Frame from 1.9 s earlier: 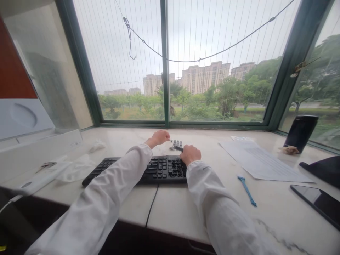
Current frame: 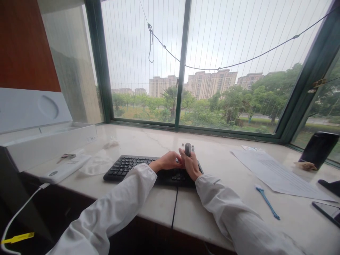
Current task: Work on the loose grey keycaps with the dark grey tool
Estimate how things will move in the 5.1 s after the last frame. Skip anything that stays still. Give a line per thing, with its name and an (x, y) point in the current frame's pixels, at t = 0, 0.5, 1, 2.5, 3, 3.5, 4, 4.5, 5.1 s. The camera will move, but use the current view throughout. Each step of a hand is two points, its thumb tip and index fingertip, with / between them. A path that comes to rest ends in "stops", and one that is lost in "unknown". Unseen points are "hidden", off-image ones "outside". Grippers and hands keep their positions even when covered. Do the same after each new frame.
dark grey pen-like tool: (188, 150) (186, 152) hidden (191, 149) (190, 148) (197, 151) (195, 155) stops
small grey keycap: hidden hidden hidden (182, 154) (179, 152) (176, 152) (176, 148) (183, 144) (183, 145)
left hand: (185, 167)/(183, 167) (184, 167)/(181, 166) (185, 167)/(182, 167) (183, 154)/(184, 154) (183, 151)/(182, 151) (178, 155)/(178, 152) (177, 149)/(177, 147) (183, 146)/(183, 145) (183, 146)/(183, 145)

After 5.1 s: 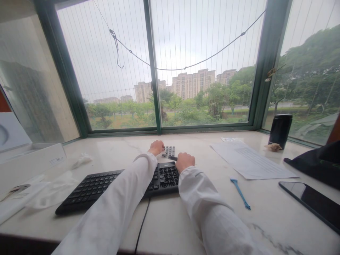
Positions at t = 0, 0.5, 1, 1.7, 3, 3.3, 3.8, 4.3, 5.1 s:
left hand: (163, 150)/(164, 148) (164, 150)/(163, 149) (165, 150)/(164, 148) (165, 150)/(164, 149) (157, 152)/(162, 152) (160, 153)/(166, 153) (165, 154)/(166, 153) (163, 156)/(163, 156) (169, 155)/(168, 154)

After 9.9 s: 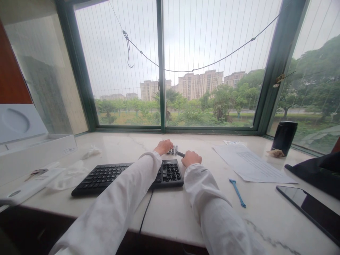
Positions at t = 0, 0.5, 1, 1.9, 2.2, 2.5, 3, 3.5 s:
dark grey pen-like tool: (181, 154) (181, 154) (181, 154) (180, 154) (180, 155) (180, 155) (180, 154) (180, 144)
left hand: (172, 148)/(172, 149) (173, 148)/(172, 149) (172, 146)/(173, 146) (172, 145)/(173, 145) (170, 145)/(171, 145) (168, 147)/(168, 147) (167, 155)/(167, 153) (164, 156)/(163, 156)
right hand: (186, 159)/(187, 157) (186, 159)/(187, 158) (186, 159)/(187, 157) (186, 159)/(186, 157) (186, 159)/(186, 158) (185, 159)/(186, 158) (186, 159)/(186, 159) (179, 145)/(181, 151)

